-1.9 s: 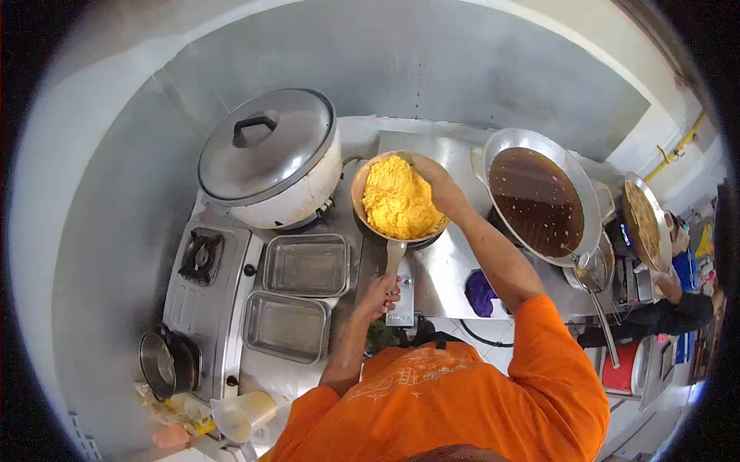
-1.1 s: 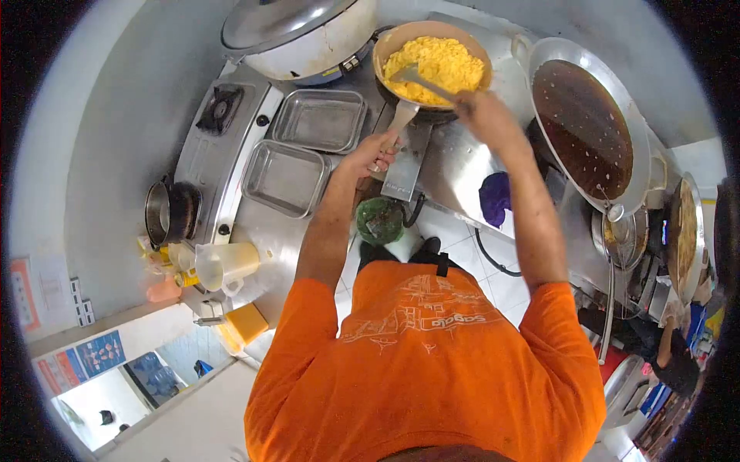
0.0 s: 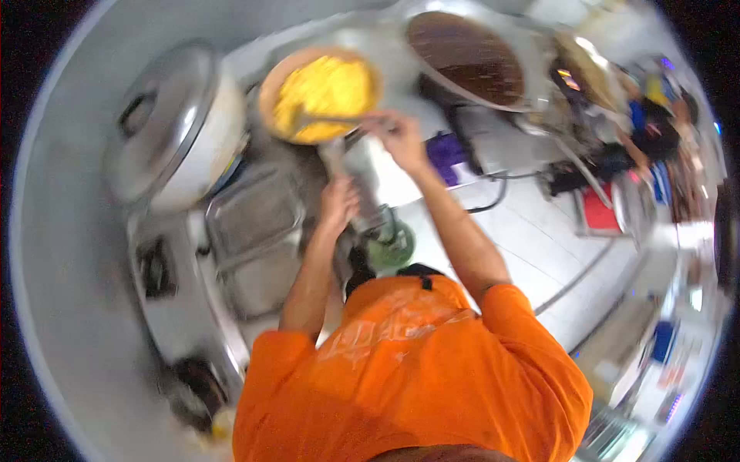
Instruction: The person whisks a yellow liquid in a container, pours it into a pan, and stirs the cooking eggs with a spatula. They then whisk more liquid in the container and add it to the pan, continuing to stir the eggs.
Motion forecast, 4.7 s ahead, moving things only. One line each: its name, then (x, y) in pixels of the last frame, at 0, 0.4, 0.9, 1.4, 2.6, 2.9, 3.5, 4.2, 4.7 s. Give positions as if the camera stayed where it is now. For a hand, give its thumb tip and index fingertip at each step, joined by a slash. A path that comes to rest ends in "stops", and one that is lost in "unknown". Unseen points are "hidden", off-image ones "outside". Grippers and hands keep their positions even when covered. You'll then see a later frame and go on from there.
grey slotted spatula: (327, 119) (342, 121) (352, 96) (329, 78) (329, 111) (345, 73) (324, 83) (345, 67) (401, 119)
tan frying pan with scrambled eggs: (320, 95) (352, 86) (368, 80) (316, 77) (271, 84) (278, 80) (272, 67) (274, 66) (282, 57)
right hand: (367, 126)/(366, 120) (360, 129)/(359, 124) (357, 89)/(371, 95) (359, 20)/(361, 41) (360, 116)/(353, 114) (396, 71)/(385, 65) (350, 99)/(351, 99) (386, 99)/(378, 84) (439, 153)/(427, 136)

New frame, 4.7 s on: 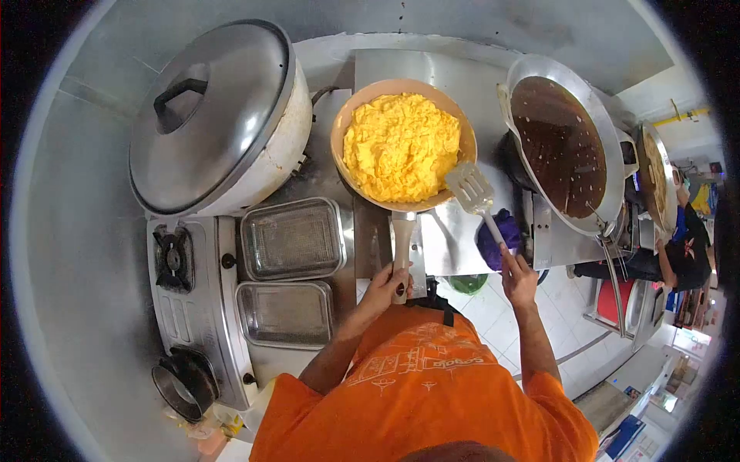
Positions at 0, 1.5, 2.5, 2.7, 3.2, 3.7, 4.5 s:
grey slotted spatula: (483, 211) (394, 168) (396, 157) (395, 157) (404, 170) (299, 399) (298, 400)
left hand: (404, 270)/(412, 267) (402, 270)/(410, 267) (402, 270)/(411, 265) (402, 270)/(411, 265) (396, 274)/(400, 267) (375, 381)/(373, 368) (294, 432)/(294, 428)
right hand: (506, 261)/(504, 245) (429, 206)/(419, 206) (425, 198)/(417, 191) (422, 197)/(415, 190) (436, 231)/(434, 206) (365, 397)/(340, 389) (344, 396)/(327, 402)

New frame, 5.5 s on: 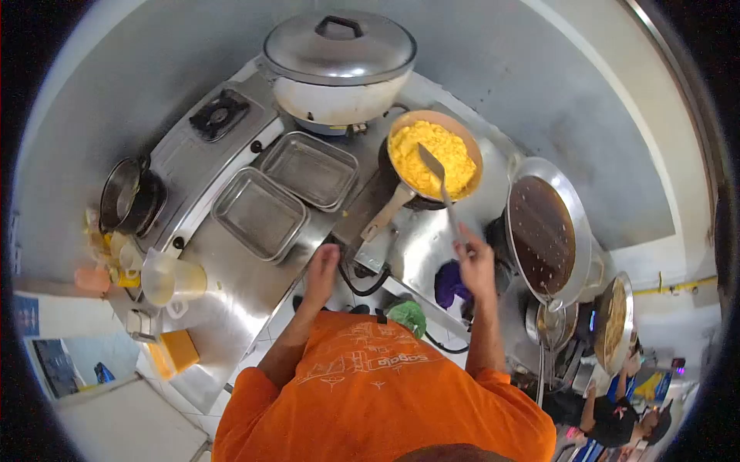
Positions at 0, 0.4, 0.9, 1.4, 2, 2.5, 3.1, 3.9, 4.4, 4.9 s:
grey slotted spatula: (443, 187) (440, 196) (424, 176) (450, 173) (454, 170) (447, 170) (446, 164) (447, 163) (219, 227) (204, 285)
left hand: (337, 254)/(335, 249) (375, 211)/(379, 224) (387, 211)/(392, 223) (388, 210)/(392, 224) (387, 211)/(391, 224) (388, 210)/(392, 224) (388, 210)/(392, 224) (371, 216)/(378, 227) (264, 283)/(269, 281) (186, 305)/(174, 318)
right hand: (459, 245)/(461, 228) (464, 231)/(463, 221) (440, 210)/(441, 198) (452, 206)/(455, 205) (457, 202)/(458, 200) (454, 200)/(452, 201) (455, 194)/(450, 194) (459, 206)/(454, 202) (278, 252)/(265, 239) (248, 286)/(228, 281)

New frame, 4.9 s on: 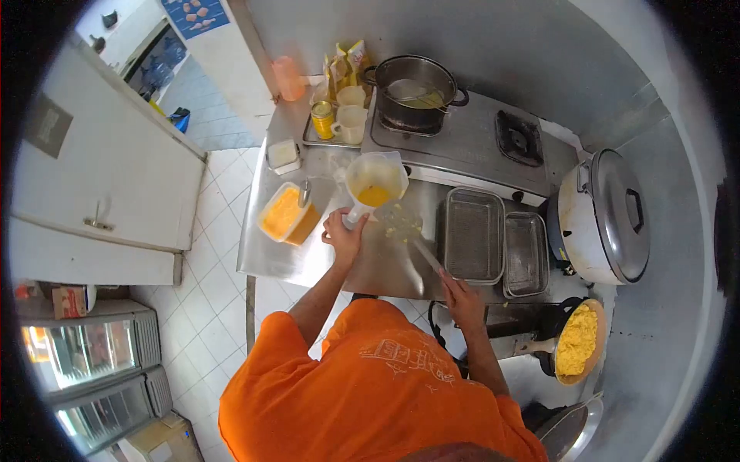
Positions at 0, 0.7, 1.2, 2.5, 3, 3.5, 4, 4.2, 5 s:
grey slotted spatula: (417, 243) (585, 373) (595, 364) (579, 361) (570, 369) (568, 365) (578, 371) (586, 382) (587, 376)
left hand: (368, 220)/(342, 211) (479, 313)/(478, 312) (520, 346)/(511, 352) (538, 344)/(530, 353) (490, 343)/(478, 338) (473, 355)/(464, 352) (473, 354)/(468, 345) (466, 353)/(461, 342) (552, 336)/(536, 357)
right hand: (445, 288)/(444, 270) (555, 399)/(564, 395) (572, 391)/(581, 383) (562, 394)/(567, 387) (560, 395)/(562, 388) (552, 388)/(557, 384) (559, 398)/(558, 392) (565, 409)/(567, 403) (574, 407)/(577, 402)

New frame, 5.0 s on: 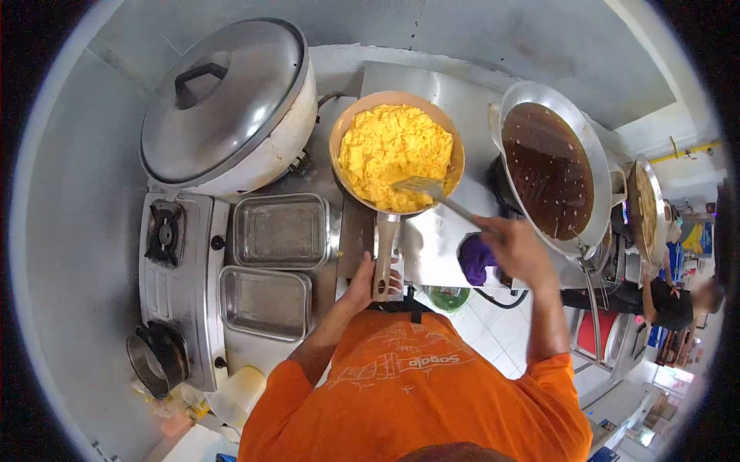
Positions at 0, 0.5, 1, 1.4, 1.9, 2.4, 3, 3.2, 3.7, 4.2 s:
grey slotted spatula: (442, 200) (400, 207) (417, 162) (426, 142) (437, 162) (429, 141) (419, 174) (429, 170) (435, 164) (418, 177)
left hand: (366, 250)/(397, 262) (382, 243)/(393, 262) stops
right hand: (489, 239)/(484, 223) (435, 235)/(433, 224) (443, 201)/(441, 190) (463, 178)/(458, 167) (478, 192)/(475, 184) (468, 165)/(462, 156) (446, 190)/(443, 188) (467, 189)/(465, 185) (470, 184)/(468, 182) (449, 187)/(444, 182)

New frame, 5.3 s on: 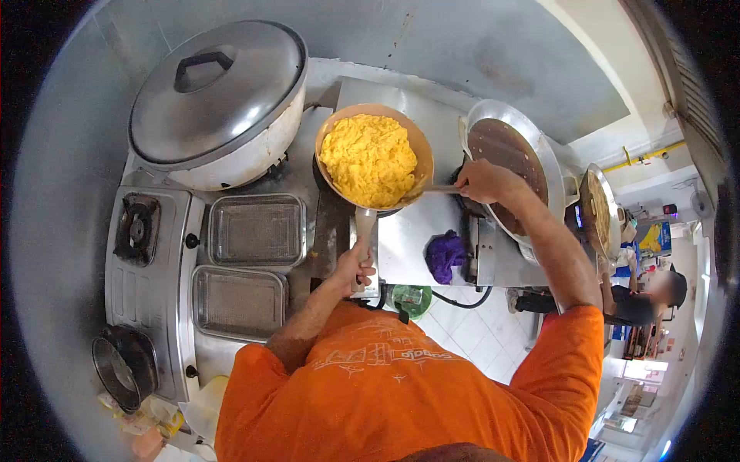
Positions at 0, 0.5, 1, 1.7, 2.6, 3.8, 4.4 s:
grey slotted spatula: (436, 188) (433, 178) (421, 196) (399, 209) (415, 168) (412, 158) (381, 190)
right hand: (468, 182)/(464, 183) (477, 171)/(467, 168) (459, 201)/(452, 195) (440, 224)/(433, 216) (447, 187)/(449, 189) (455, 163)/(457, 162) (400, 202)/(388, 194)

